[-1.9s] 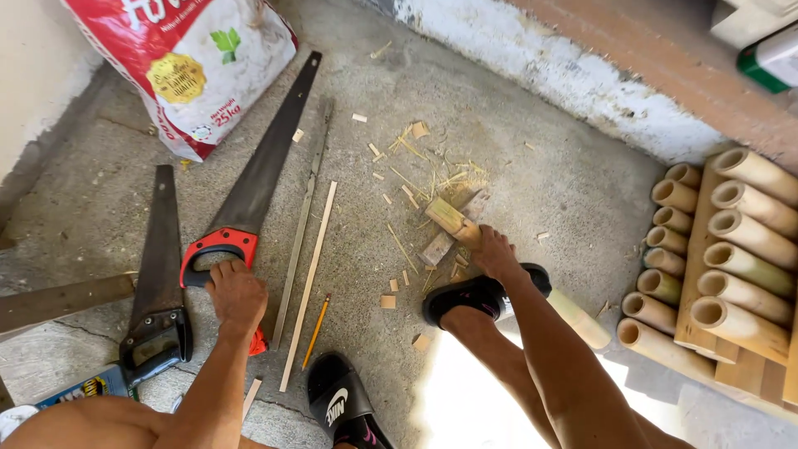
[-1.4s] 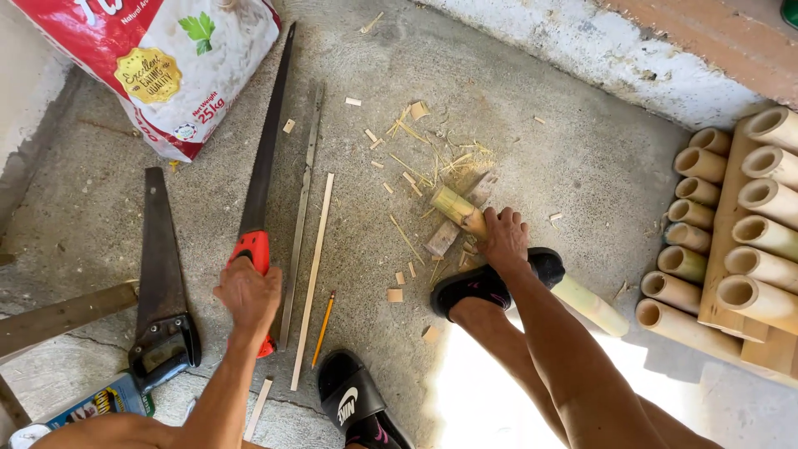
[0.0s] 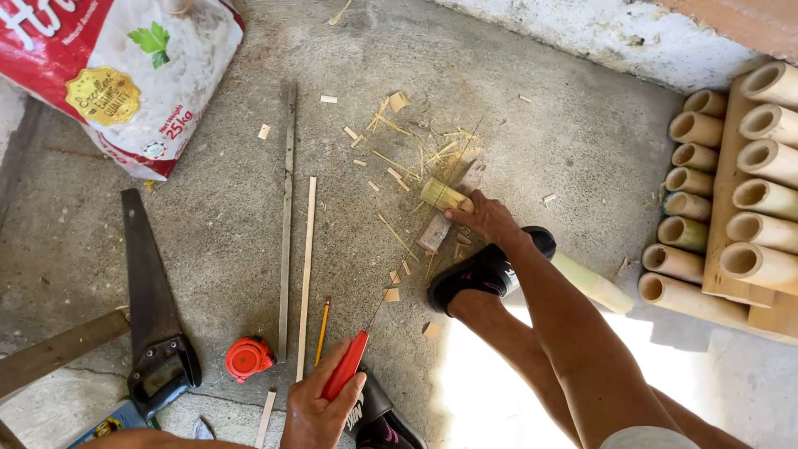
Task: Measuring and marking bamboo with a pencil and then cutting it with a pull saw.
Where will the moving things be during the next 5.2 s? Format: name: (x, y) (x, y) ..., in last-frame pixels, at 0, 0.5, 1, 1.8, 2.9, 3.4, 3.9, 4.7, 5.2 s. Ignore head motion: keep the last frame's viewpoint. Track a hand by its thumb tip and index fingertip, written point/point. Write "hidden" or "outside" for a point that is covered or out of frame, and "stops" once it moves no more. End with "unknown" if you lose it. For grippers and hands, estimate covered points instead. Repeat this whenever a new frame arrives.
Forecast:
red-handled hand saw: (394, 277) (395, 279) (395, 282) (396, 283) (389, 296) (404, 266) (431, 215) (403, 260) (405, 249)
left hand: (361, 376)/(344, 339) (359, 376)/(344, 341) (353, 378)/(341, 348) (352, 378)/(344, 350) (349, 378)/(345, 352) (368, 345)/(366, 327) (396, 290)/(385, 273) (361, 352)/(361, 324) (368, 338)/(368, 312)
right hand: (446, 214)/(463, 193) (451, 201)/(470, 204) (452, 199)/(469, 203) (450, 200)/(471, 201) (449, 202)/(469, 200) (447, 204)/(469, 202) (450, 215)/(471, 203) (472, 224)/(478, 208) (470, 222)/(476, 206)

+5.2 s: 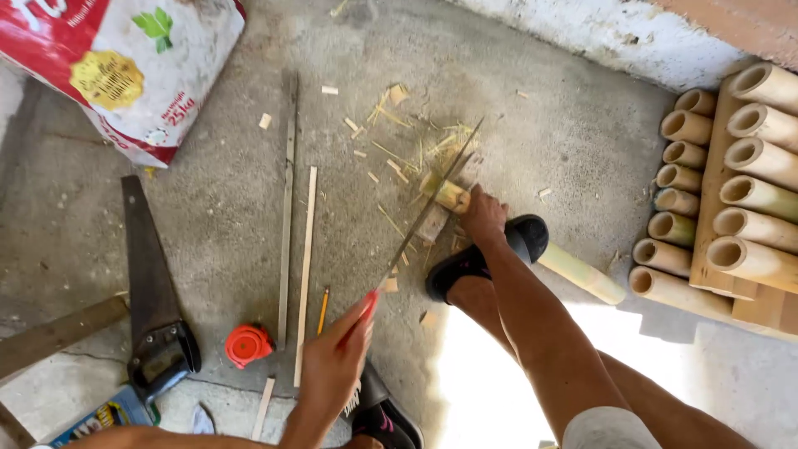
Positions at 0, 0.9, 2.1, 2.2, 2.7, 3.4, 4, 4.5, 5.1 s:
red-handled hand saw: (407, 241) (426, 218) (393, 277) (419, 239) (415, 237) (400, 265) (408, 255) (402, 255) (375, 297)
left hand: (369, 327)/(368, 302) (388, 303)/(386, 281) (358, 370)/(357, 344) (380, 328)/(377, 302) (379, 326)/(375, 300) (366, 363)/(361, 337) (376, 344)/(371, 321) (374, 352)/(370, 325) (338, 400)/(337, 374)

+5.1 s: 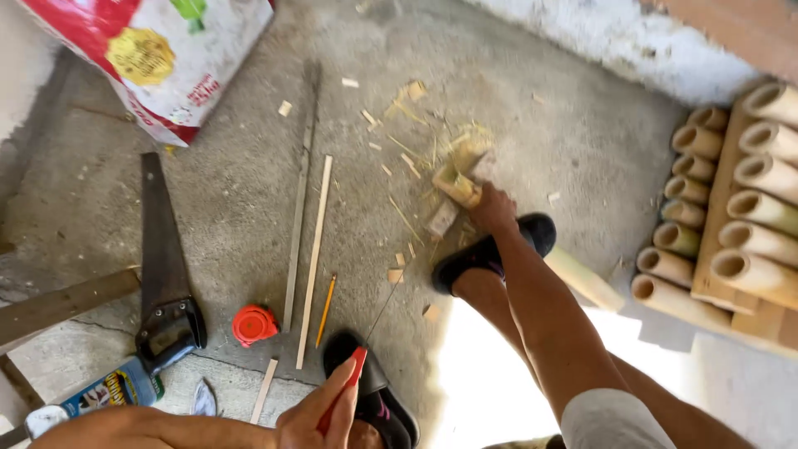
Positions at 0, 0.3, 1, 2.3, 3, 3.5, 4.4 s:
red-handled hand saw: (393, 291) (415, 260) (422, 246) (380, 241) (400, 268) (412, 260) (408, 271)
long greenish bamboo pole: (564, 266) (568, 271) (568, 269) (500, 222) (571, 269) stops
left hand: (353, 388)/(352, 363) (379, 352)/(377, 327) (381, 344)/(379, 317) (330, 351)/(321, 321) (355, 365)/(350, 337) (365, 353)/(364, 329) (364, 364)/(361, 337)
right hand: (470, 215)/(485, 201) (477, 220)/(488, 202) (472, 219)/(490, 200) (479, 210)/(488, 204) (481, 226)/(489, 202) (484, 225)/(489, 203) (472, 216)/(485, 199)

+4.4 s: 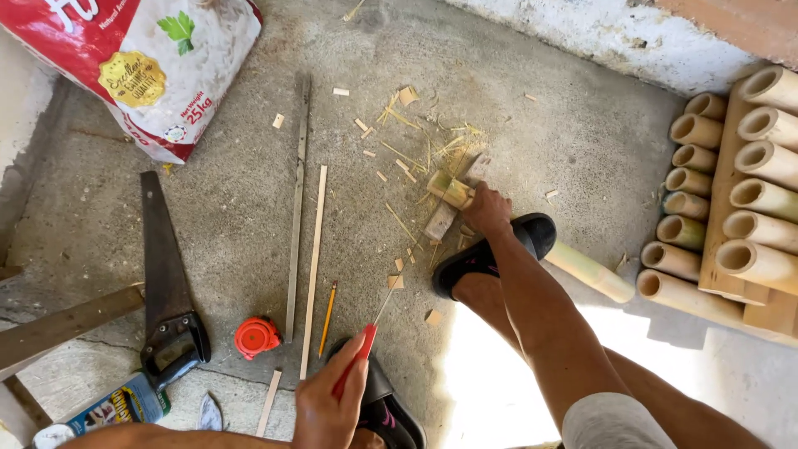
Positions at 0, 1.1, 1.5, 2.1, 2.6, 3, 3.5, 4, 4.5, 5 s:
red-handled hand saw: (400, 272) (385, 259) (403, 264) (403, 276) (407, 278) (405, 281) (404, 282) (385, 306) (390, 299) (404, 280)
left hand: (359, 367)/(355, 341) (342, 370)/(333, 341) (361, 370)/(354, 341) (362, 373)/(356, 346) (362, 378)/(357, 351) (362, 382)/(357, 356) (360, 380)/(355, 353) (334, 401)/(326, 370) (341, 393)/(335, 365) (359, 368)/(352, 340)
right hand: (464, 214)/(478, 197) (458, 226)/(482, 197) (455, 223)/(475, 201) (459, 204)/(478, 202) stops

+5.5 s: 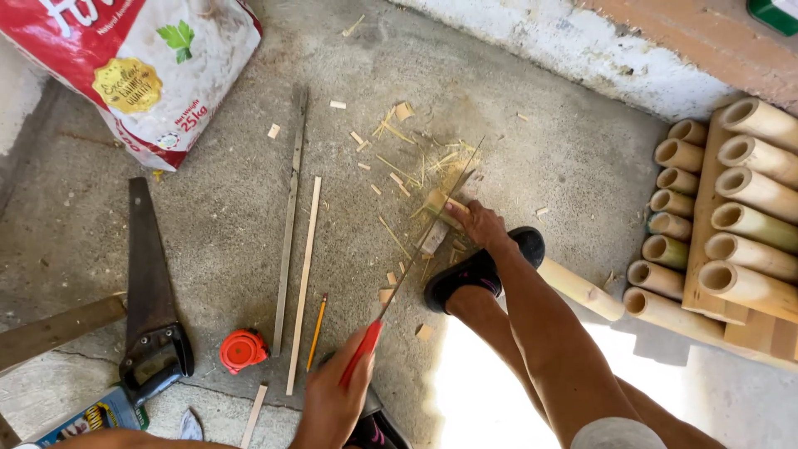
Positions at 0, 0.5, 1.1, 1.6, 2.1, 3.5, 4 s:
red-handled hand saw: (408, 269) (410, 262) (429, 214) (416, 246) (413, 250) (416, 227) (417, 228)
left hand: (368, 354)/(361, 327) (372, 344)/(365, 319) (396, 285)/(389, 264) (379, 332)/(377, 306) (374, 334)/(372, 308) (378, 304)/(377, 284) (381, 304)/(375, 283)
right hand: (448, 205)/(468, 207) (447, 204)/(467, 207) (463, 229)/(477, 211) (465, 228)/(476, 212) (464, 229)/(475, 211) (463, 228)/(473, 209) (460, 222)/(471, 204)

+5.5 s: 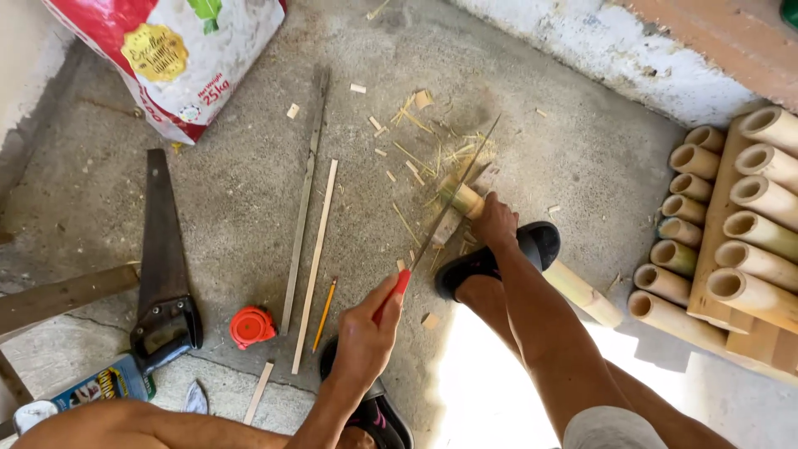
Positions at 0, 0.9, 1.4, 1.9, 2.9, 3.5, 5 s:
red-handled hand saw: (434, 228) (409, 274) (417, 267) (401, 287) (420, 262) (391, 243) (422, 255)
left hand: (395, 308)/(391, 284) (354, 361)/(350, 337) (375, 345)/(374, 320) (356, 381)/(354, 357) (377, 342)/(374, 319) (338, 353)/(327, 320) (372, 342)/(368, 319)

